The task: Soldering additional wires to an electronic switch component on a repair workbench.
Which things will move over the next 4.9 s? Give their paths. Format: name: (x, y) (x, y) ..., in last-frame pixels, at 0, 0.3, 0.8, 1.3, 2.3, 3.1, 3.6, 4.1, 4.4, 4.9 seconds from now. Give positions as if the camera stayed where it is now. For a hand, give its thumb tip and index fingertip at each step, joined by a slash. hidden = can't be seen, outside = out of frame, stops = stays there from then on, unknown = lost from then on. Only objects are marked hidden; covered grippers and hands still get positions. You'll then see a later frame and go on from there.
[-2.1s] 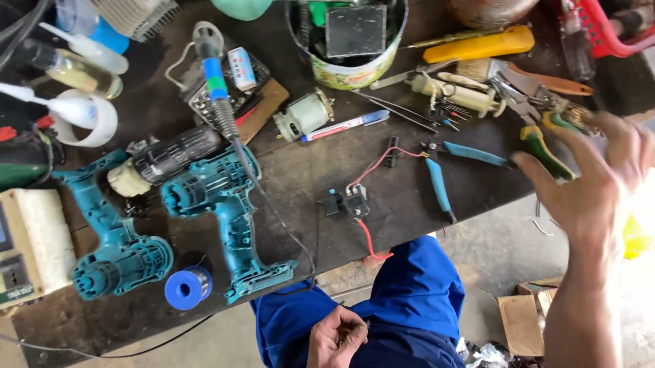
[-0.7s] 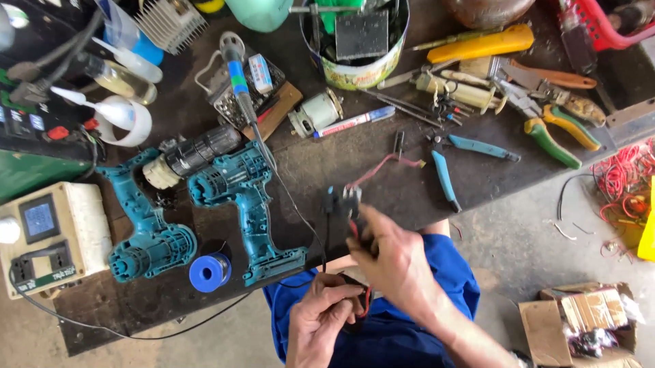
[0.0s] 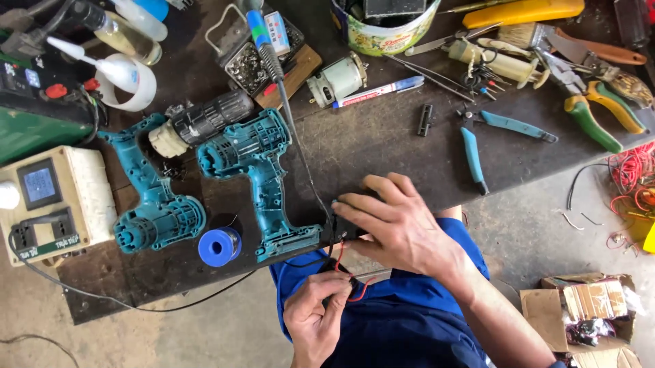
black trigger switch with wires: (346, 225) (384, 205) (395, 198) (395, 198) (401, 200) (396, 197) (393, 201) (394, 207) stops
black battery connector with red and white wires: (343, 281) (368, 313) (390, 303) (396, 294) hidden hidden hidden hidden hidden hidden
flat silver tweezers: (432, 45) (432, 45) (432, 45) (432, 45) (432, 45) (467, 11) (479, 177) (463, 257) (416, 223) (420, 228)
left hand: (344, 288)/(348, 286) (362, 283)/(376, 273) (397, 279)/(383, 280) (391, 279)/(384, 280) (398, 221)/(409, 187) (402, 218)/(405, 181) (403, 219)/(401, 187) (402, 220)/(403, 190) stops
right hand: (347, 240)/(338, 206) (375, 229)/(385, 192) (408, 279)/(411, 259) (404, 268)/(407, 277) (504, 20)/(484, 5) (500, 3)/outside (505, 251)/(493, 227) (455, 269)/(448, 253) (420, 230)/(423, 215) (424, 226)/(431, 221)

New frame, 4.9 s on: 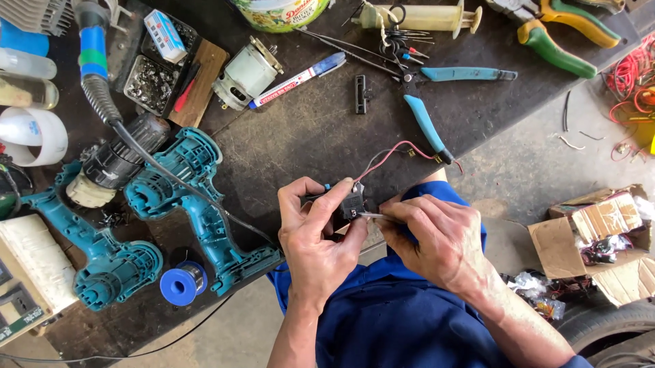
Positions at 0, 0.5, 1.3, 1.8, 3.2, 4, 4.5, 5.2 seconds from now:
flat silver tweezers: (379, 217) (373, 217) (364, 211) (365, 212) (357, 213) (367, 216) (366, 213) (372, 209)
right hand: (377, 218)/(383, 211) (376, 216)/(383, 212) (376, 214)/(367, 209) (377, 213)/(367, 208) (388, 201)/(382, 215) (369, 222)/(374, 215) (365, 216)/(373, 212) (374, 211)/(376, 210)

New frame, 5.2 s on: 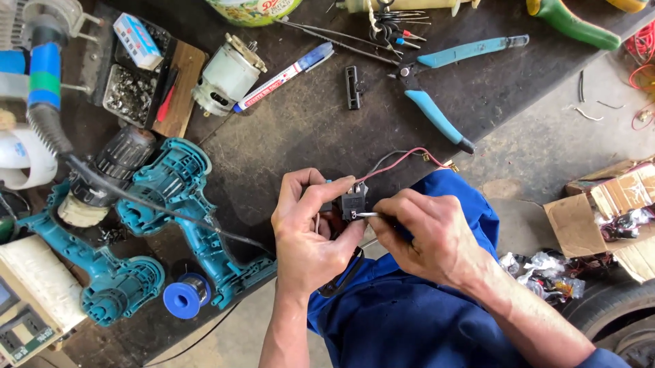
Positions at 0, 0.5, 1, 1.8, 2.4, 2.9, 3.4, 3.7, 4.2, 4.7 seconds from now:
black battery connector with red and white wires: (343, 276) (343, 270) (345, 279) (345, 284) (344, 284) (347, 280) (348, 282) (346, 281) (346, 281) (350, 288)
flat silver tweezers: (370, 215) (370, 210) (369, 211) (361, 197) (384, 214) (389, 212) (394, 213) (398, 214) (403, 215) (479, 49)
right hand: (372, 217)/(374, 216) (367, 214)/(374, 215) (368, 218)/(375, 218) (377, 212)/(374, 215) (401, 229)/(380, 225) (401, 225)/(368, 217) (390, 217)/(363, 216) (385, 218)/(363, 212) (445, 239)/(405, 235) (484, 91)/(481, 70)

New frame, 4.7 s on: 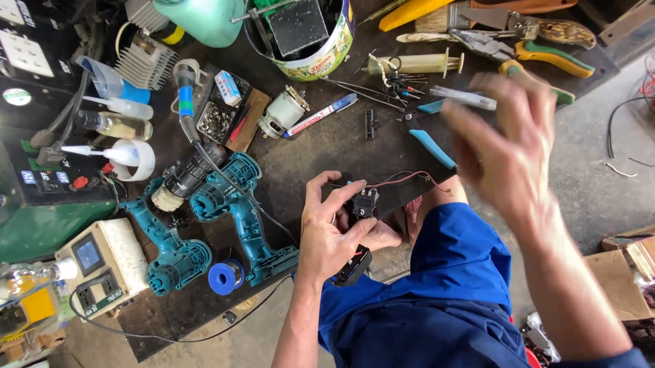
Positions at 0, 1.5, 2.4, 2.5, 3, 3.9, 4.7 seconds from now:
black trigger switch with wires: (362, 203) (358, 177) (361, 173) (361, 173) (361, 173) (366, 170) (367, 169)
black battery connector with red and white wires: (352, 268) (338, 329) (384, 320) (384, 319) (370, 284) (361, 246) (371, 240)
flat silver tweezers: (464, 98) (479, 124) stops
left hand: (370, 220)/(366, 187) (313, 285)/(315, 266) (349, 269)/(350, 248) (362, 275)/(363, 264) (360, 218)/(354, 215) (361, 189)/(357, 188) (368, 180)/(366, 181)
right hand: (454, 124)/(445, 109) (379, 181)/(362, 162) (379, 296)/(378, 300) (375, 289)/(381, 294) (400, 234)/(395, 226) (395, 196)/(387, 150) (390, 186)/(389, 150)

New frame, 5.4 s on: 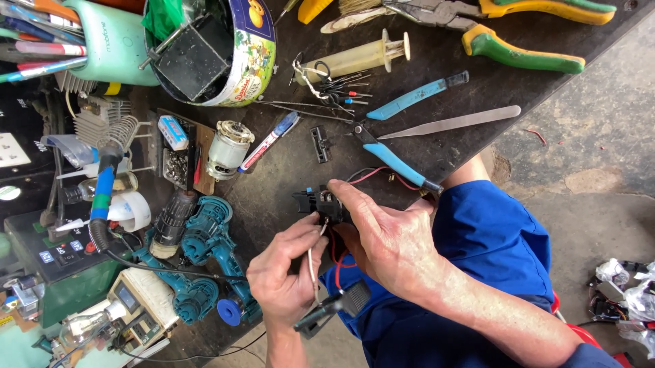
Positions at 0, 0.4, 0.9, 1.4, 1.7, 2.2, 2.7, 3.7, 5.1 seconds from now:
black trigger switch with wires: (323, 204) (321, 203) (320, 203) (320, 203) (320, 204) (319, 203) (322, 204) (315, 216) (311, 172)
black battery connector with red and white wires: (334, 309) (343, 302) (345, 300) (344, 299) (347, 297) (348, 297) (352, 290) (350, 293) (295, 261)
left hand: (323, 237)/(320, 236) (321, 236)/(319, 230) (319, 234)/(318, 228) (318, 234)/(315, 227) (317, 235)/(316, 227) (317, 233)/(316, 226) (318, 237)/(323, 233) (323, 262)/(303, 254) (295, 204)/(299, 197)
right hand: (347, 215)/(337, 183) (344, 217)/(334, 184) (346, 220)/(329, 185) (344, 222)/(327, 185) (343, 219)/(327, 184) (345, 221)/(327, 184) (340, 226)/(328, 182) (334, 235)/(323, 193) (312, 208)/(297, 180)

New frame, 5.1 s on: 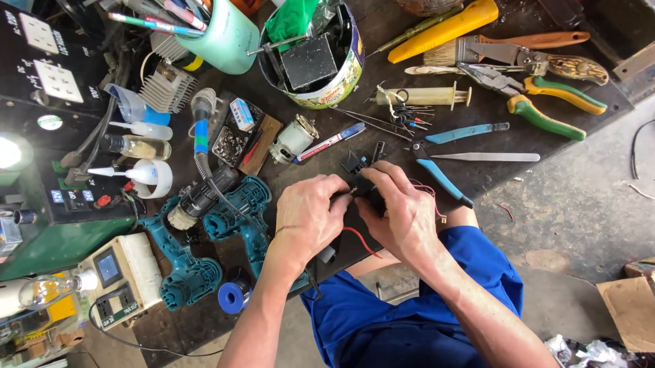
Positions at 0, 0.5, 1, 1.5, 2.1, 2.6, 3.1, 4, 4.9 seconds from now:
black battery connector with red and white wires: (325, 250) (327, 254) (311, 244) stops
soldering iron with blue and green handle: (201, 138) (201, 138) (201, 138) (182, 160) (446, 299) (435, 297) (447, 296) (455, 235) (458, 225)
blue solder wire spool: (234, 295) (234, 295) (234, 295) (232, 298) (291, 323) (357, 304) (341, 303) (299, 189) (300, 190)
left hand: (345, 197)/(347, 194) (343, 205)/(340, 192) (162, 341)/(156, 338) (233, 306)/(207, 294) (289, 330)/(288, 306) (379, 306)/(370, 279) (369, 301)/(370, 302) (326, 193)/(322, 189) (327, 192)/(323, 189)
right hand: (360, 203)/(361, 173) (357, 207)/(357, 176) (295, 164)/(306, 130) (141, 171)/(158, 153) (408, 297)/(408, 282) (395, 297)/(415, 299) (409, 281)/(415, 282) (413, 216)/(406, 206) (418, 205)/(403, 203)

